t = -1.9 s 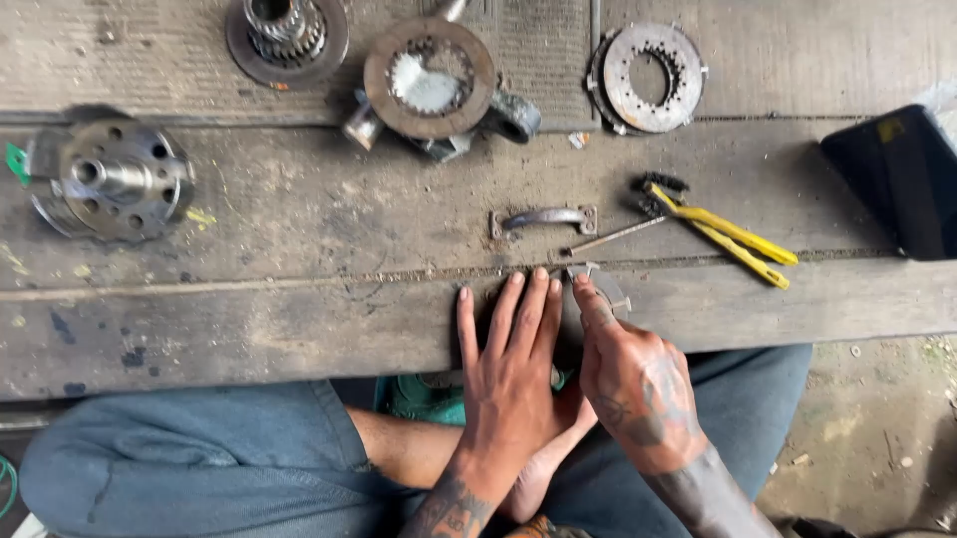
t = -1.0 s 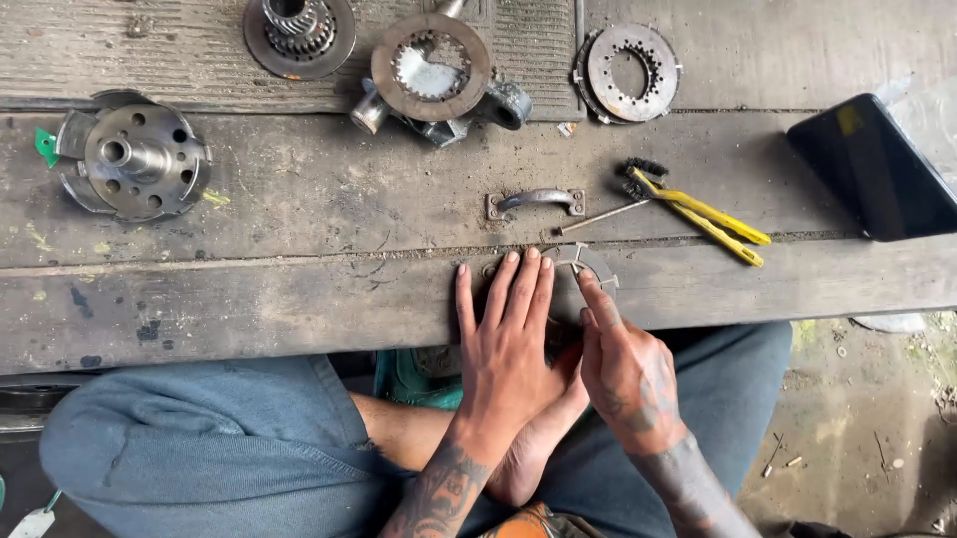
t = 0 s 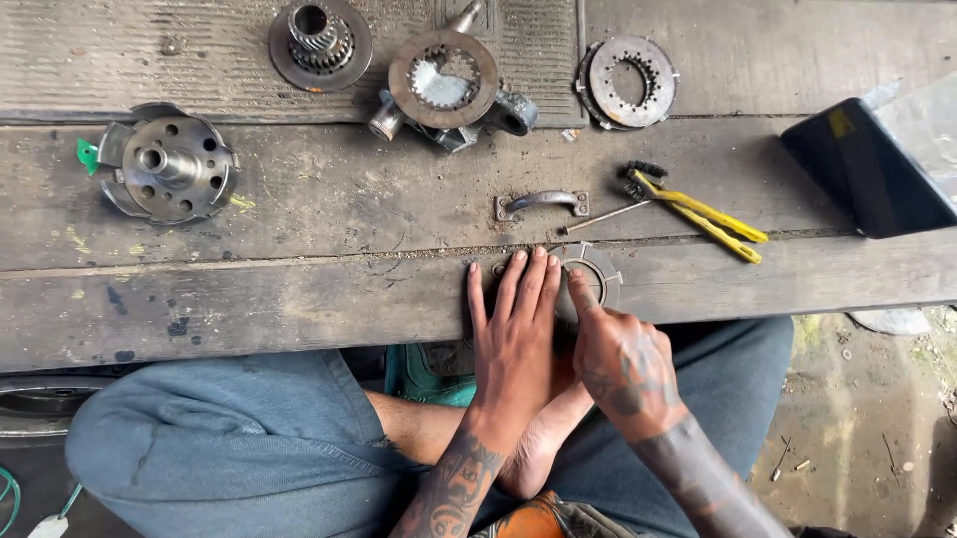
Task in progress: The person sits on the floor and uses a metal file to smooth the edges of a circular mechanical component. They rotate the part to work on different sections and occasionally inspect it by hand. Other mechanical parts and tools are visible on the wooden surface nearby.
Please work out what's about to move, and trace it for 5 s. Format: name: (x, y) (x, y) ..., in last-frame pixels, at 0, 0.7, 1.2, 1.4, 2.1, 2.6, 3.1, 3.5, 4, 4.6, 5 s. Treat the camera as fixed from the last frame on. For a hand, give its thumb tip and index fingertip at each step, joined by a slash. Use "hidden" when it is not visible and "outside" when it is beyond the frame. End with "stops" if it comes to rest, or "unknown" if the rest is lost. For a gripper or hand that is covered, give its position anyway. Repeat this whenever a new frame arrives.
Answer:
grooved ring-shaped clutch friction plate: (574, 288) (572, 290) (573, 286) (573, 285) (570, 287) (570, 287) (570, 287) (570, 294) (574, 293) (630, 397) outside
thin metal file: (576, 285) (580, 280) (578, 277) (578, 276) (577, 278) (579, 274) (573, 267) (608, 293) (656, 327) (678, 369) outside
left hand: (560, 336)/(554, 263) (568, 350)/(556, 259) (571, 340)/(556, 255) (579, 326)/(554, 252) (565, 348)/(554, 257) (563, 359)/(554, 259) (566, 358)/(553, 261) (570, 351)/(554, 260) (568, 271)/(549, 244) (629, 394)/(639, 367) outside
right hand: (592, 327)/(572, 276) (587, 312)/(575, 276) (587, 309)/(574, 276) (589, 313)/(579, 267) (592, 317)/(576, 268) (589, 314)/(577, 273) (589, 311)/(571, 258) (581, 287)/(569, 252) (648, 348)/(653, 309) (659, 382)/(654, 396) outside

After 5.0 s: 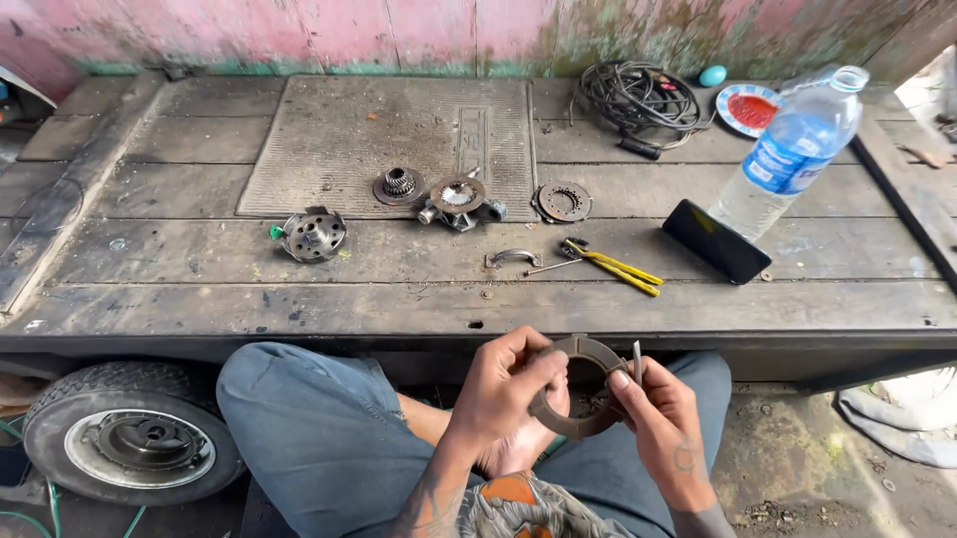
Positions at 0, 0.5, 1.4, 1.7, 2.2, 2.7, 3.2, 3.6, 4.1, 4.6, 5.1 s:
grooved ring-shaped clutch friction plate: (577, 386) (586, 429) (588, 434) (611, 477) (611, 509) (550, 358) (543, 319) (544, 304) stops
thin metal file: (637, 369) (661, 403) (679, 432) (712, 479) (712, 500) (602, 401) (624, 381) (596, 345) (569, 343) stops
left hand: (563, 357)/(555, 372) (543, 454)/(559, 429) (523, 507)/(552, 397) outside/(583, 443) outside/(591, 443) (516, 331)/(544, 314) (554, 289)/(579, 300) (547, 296)/(556, 278) (547, 324)/(540, 283) stops
right hand: (615, 376)/(628, 401) (639, 412)/(635, 425) (659, 456)/(661, 468) (688, 508)/(692, 518) (688, 524)/outside (591, 416)/(580, 408) (615, 391)/(604, 390) (599, 354)/(583, 342) (572, 354)/(565, 337) (577, 366)/(561, 339) (577, 362)/(563, 334)

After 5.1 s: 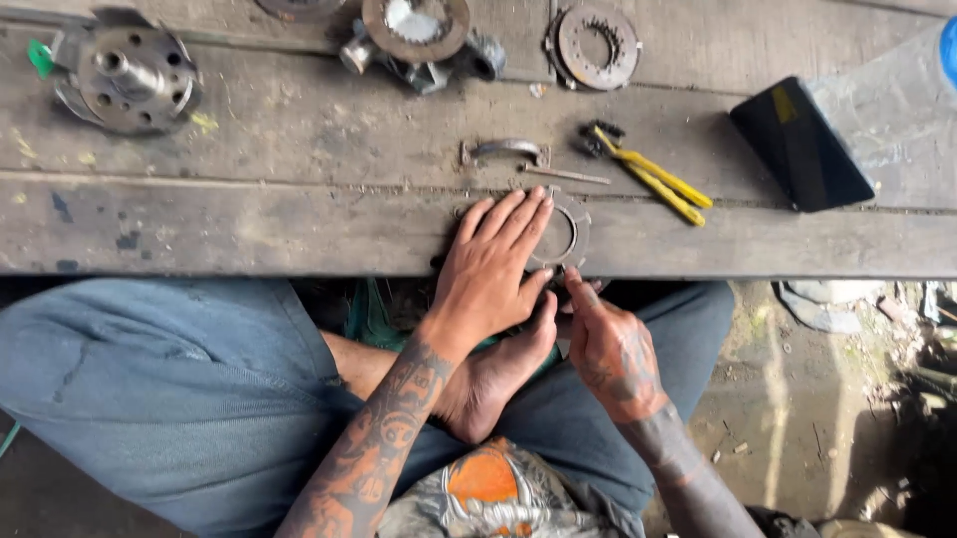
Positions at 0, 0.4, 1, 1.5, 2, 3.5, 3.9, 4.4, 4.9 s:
right hand: (581, 315)/(567, 274) (580, 313)/(567, 271) (584, 287)/(569, 261) (588, 320)/(571, 273) (582, 302)/(565, 262) (583, 316)/(569, 274) (581, 318)/(566, 269) (587, 299)/(568, 263) (585, 314)/(576, 271)

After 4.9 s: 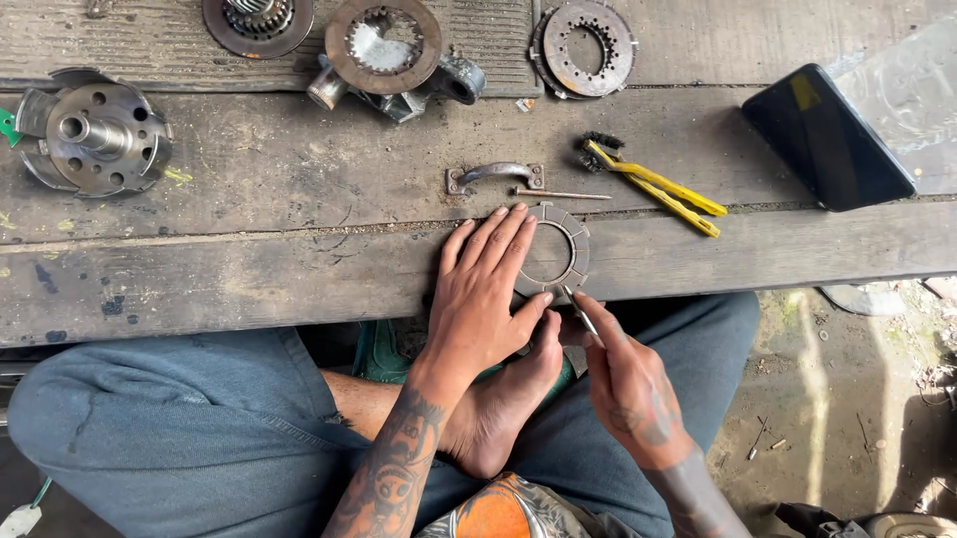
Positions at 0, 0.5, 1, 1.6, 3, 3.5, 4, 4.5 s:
thin metal file: (583, 317) (572, 302) (562, 273) (581, 325) (575, 310) (575, 297) (579, 305) (587, 335)
right hand: (592, 342)/(580, 295) (584, 342)/(575, 294) (568, 311)/(554, 260) (588, 348)/(583, 344) (592, 363)/(577, 307) (619, 338)/(572, 294) (599, 349)/(584, 301) (596, 356)/(569, 306)

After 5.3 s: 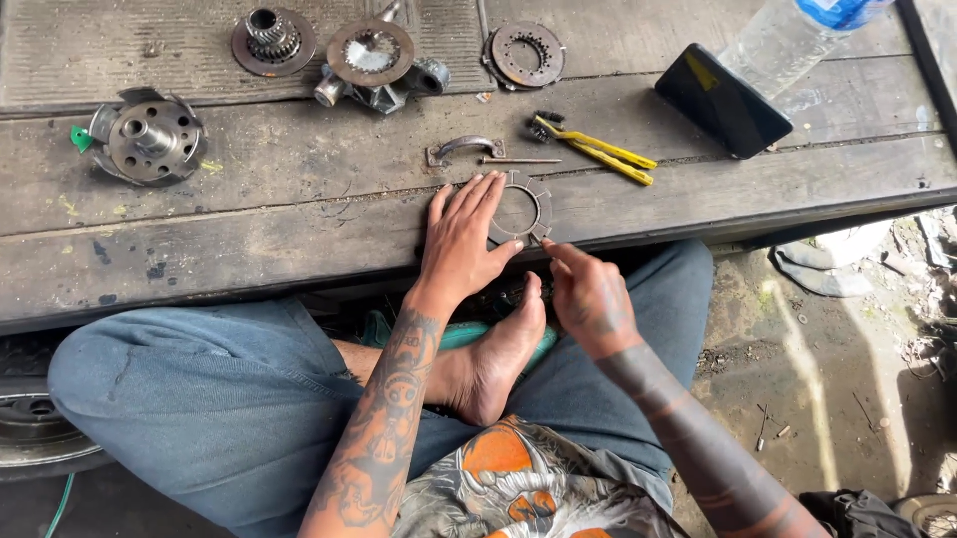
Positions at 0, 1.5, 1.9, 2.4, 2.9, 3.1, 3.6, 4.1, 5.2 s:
right hand: (557, 266)/(546, 247) (554, 291)/(539, 248) (554, 283)/(537, 246) (557, 300)/(541, 258) (554, 288)/(540, 250) (549, 276)/(525, 232) (560, 288)/(544, 254) (557, 286)/(540, 246) (555, 269)/(529, 233)

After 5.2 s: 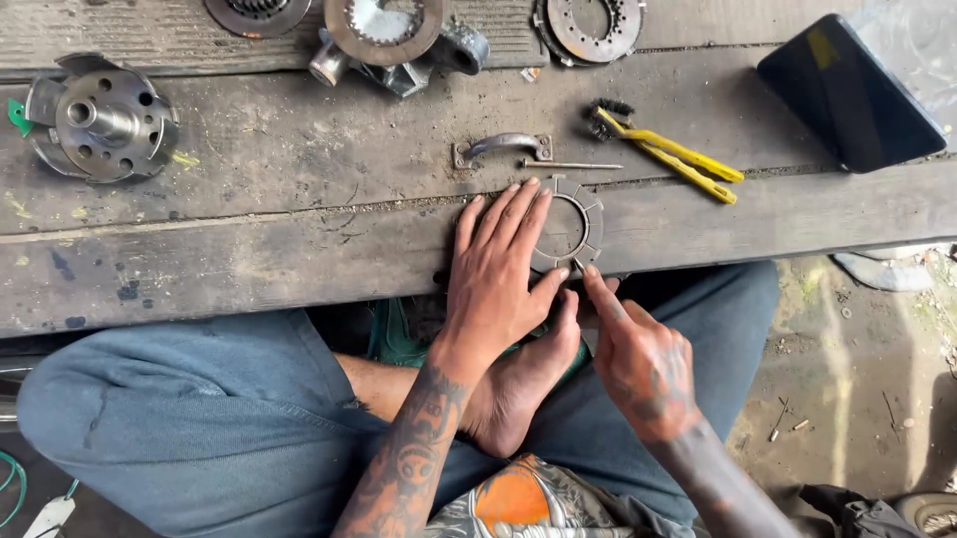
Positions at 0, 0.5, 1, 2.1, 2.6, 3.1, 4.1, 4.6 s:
grooved ring-shaped clutch friction plate: (555, 226) (559, 232) (562, 233) outside outside outside (439, 387) (523, 255)
thin metal file: (586, 276) (624, 291) (642, 323) outside outside outside (723, 392) (645, 188)
left hand: (562, 278)/(547, 192) (564, 277)/(550, 197) (595, 264)/(552, 182) outside outside unknown
right hand: (608, 316)/(582, 270) (641, 333)/(627, 288) (651, 363)/(648, 315) outside outside outside (731, 410)/(688, 395) (651, 211)/(645, 186)

